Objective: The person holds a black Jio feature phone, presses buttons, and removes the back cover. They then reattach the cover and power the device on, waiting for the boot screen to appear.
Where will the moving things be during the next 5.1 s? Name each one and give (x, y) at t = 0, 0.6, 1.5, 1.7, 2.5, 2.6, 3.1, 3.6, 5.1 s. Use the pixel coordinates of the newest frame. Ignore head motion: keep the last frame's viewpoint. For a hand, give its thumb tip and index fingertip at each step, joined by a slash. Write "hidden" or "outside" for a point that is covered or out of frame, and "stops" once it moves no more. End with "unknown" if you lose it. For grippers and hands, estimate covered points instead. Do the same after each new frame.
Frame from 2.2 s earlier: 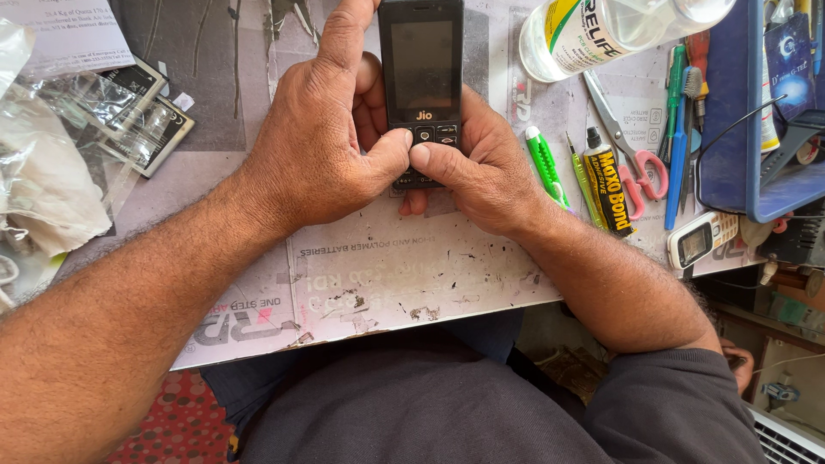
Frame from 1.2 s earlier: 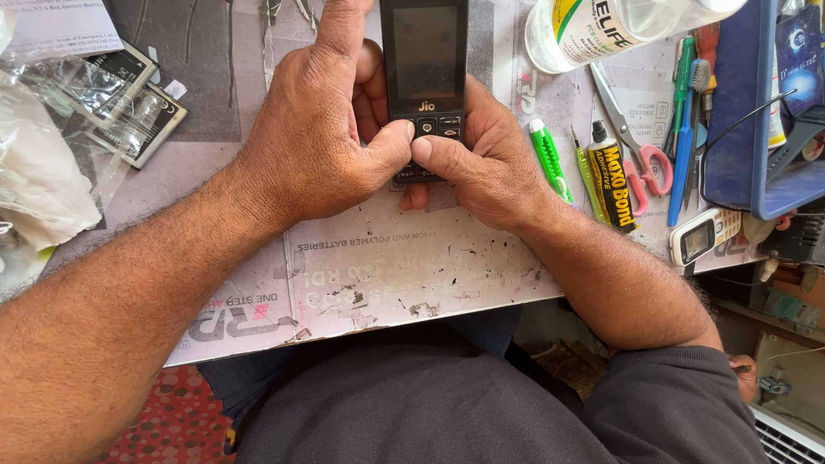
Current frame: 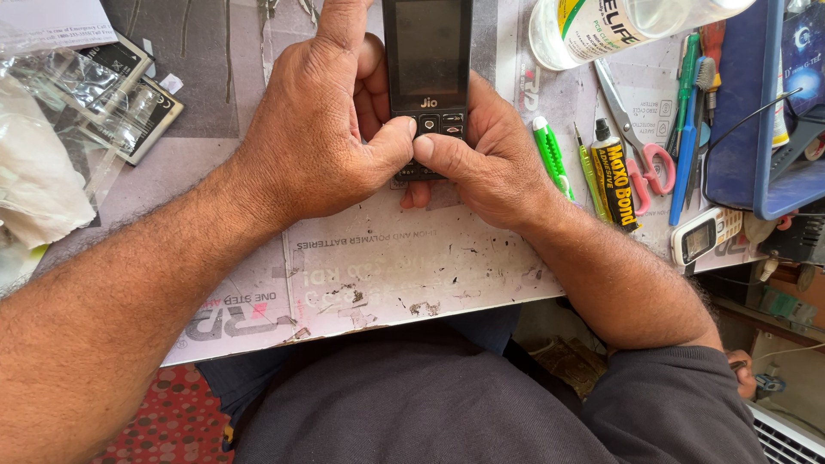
black Jio feature phone: (428, 81) (427, 80) (424, 99) (420, 98) (402, 101) (402, 101) (403, 103) (405, 104) (423, 163)
left hand: (404, 118)/outside (401, 114)/outside (392, 130)/outside (386, 125)/outside (379, 128)/outside (377, 129)/outside (378, 131)/outside (379, 130)/outside (390, 190)/(381, 61)
right hand: (422, 140)/(409, 88) (420, 140)/(407, 88) (448, 146)/(408, 78) (441, 161)/(393, 89) (429, 154)/(386, 95) (428, 154)/(385, 97) (426, 156)/(383, 95) (431, 157)/(384, 91) (452, 212)/(398, 173)

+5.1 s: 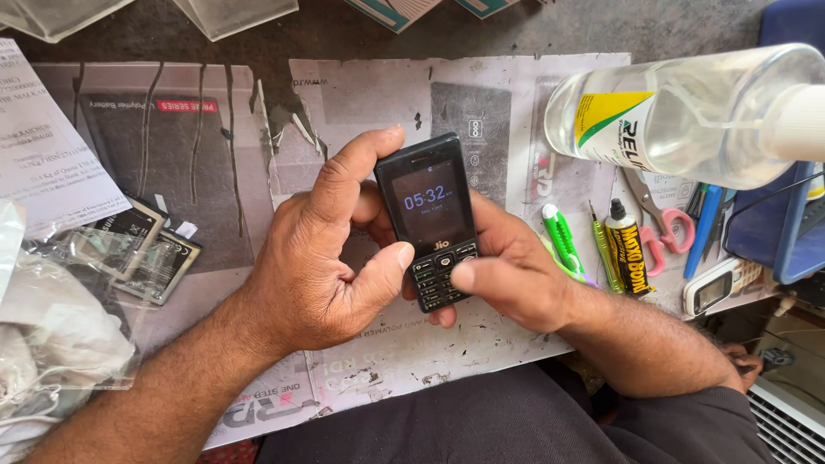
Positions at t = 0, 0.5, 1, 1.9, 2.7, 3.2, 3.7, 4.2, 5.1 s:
black Jio feature phone: (434, 222) (422, 192) (423, 189) (422, 183) (418, 183) (419, 183) (400, 136) (363, 32) (396, 128)
left hand: (402, 252)/(389, 131) (398, 229)/(356, 124) (395, 224)/(359, 125) (394, 223)/(357, 117) (393, 225)/(357, 121) (393, 224)/(359, 125) (378, 165)/(347, 46) (431, 36)/outside (393, 146)/(351, 89)
right hand: (463, 273)/(410, 217) (460, 280)/(429, 198) (446, 264)/(424, 182) (456, 265)/(427, 184) (449, 252)/(428, 180) (451, 253)/(427, 180) (434, 190)/(410, 145) (350, 72)/outside (430, 159)/(448, 31)

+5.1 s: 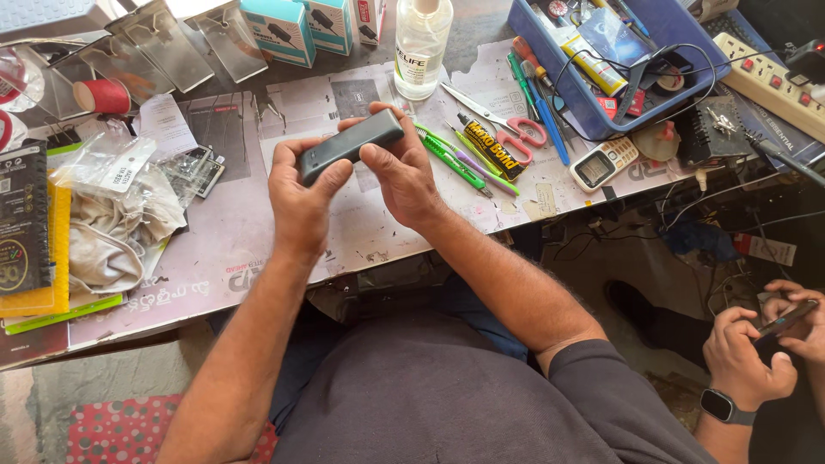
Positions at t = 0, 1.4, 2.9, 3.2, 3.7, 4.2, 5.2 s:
black Jio feature phone: (351, 143) (364, 188) (412, 136) (324, 132) (330, 120) (331, 126) (327, 132)
black phone back cover: (351, 147) (372, 192) (335, 210) stops
scuffed black phone battery: hidden hidden (409, 136) (332, 133) (330, 131) (333, 138) (329, 142)
left hand: (351, 154)/(325, 131) (351, 176)/(347, 160) (373, 159)/(366, 106) (374, 128)/(357, 68) (281, 75)/(366, 92) (297, 89)/(358, 131) (305, 97)/(340, 136)
right hand: (363, 141)/(368, 93) (356, 162)/(331, 147) (426, 82)/(430, 52) (363, 92)/(379, 109) (342, 144)/(342, 104) (344, 141)/(342, 113) (324, 146)/(332, 110)

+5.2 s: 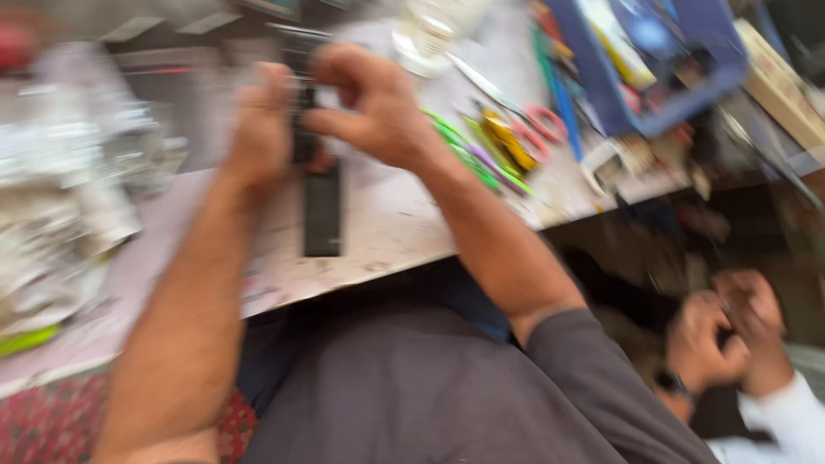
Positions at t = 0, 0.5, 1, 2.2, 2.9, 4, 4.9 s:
black Jio feature phone: (300, 97) (276, 95) (306, 83) (326, 90) (314, 88) (304, 70) (309, 76)
scuffed black phone battery: (303, 110) (278, 110) (326, 108) (329, 111) (317, 100) hidden hidden
left hand: (273, 51)/(314, 99) (238, 60)/(291, 97) (260, 54)/(340, 72) (289, 58)/(350, 92) (276, 59)/(343, 68) (313, 82)/(294, 67) (316, 87)/(301, 63)
right hand: (297, 114)/(307, 69) (282, 116)/(296, 72) (349, 99)/(364, 79) (339, 101)/(337, 80) (323, 87)/(345, 68) (345, 101)/(333, 90) (348, 100)/(336, 95)

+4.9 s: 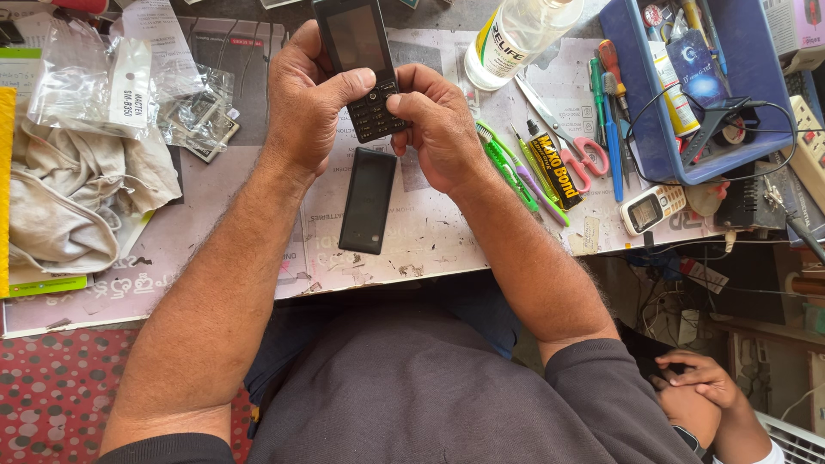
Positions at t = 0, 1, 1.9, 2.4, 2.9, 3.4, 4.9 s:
left hand: (368, 80)/(358, 53) (368, 81)/(362, 56) (369, 82)/(365, 56) (371, 82)/(366, 55) (368, 76)/(368, 52) (366, 73)/(368, 50) (383, 84)/(375, 52)
right hand: (395, 97)/(383, 90) (397, 96)/(385, 89) (398, 97)/(385, 89) (388, 112)/(381, 91) (393, 118)/(383, 91) (396, 118)/(383, 90) (405, 122)/(389, 93)

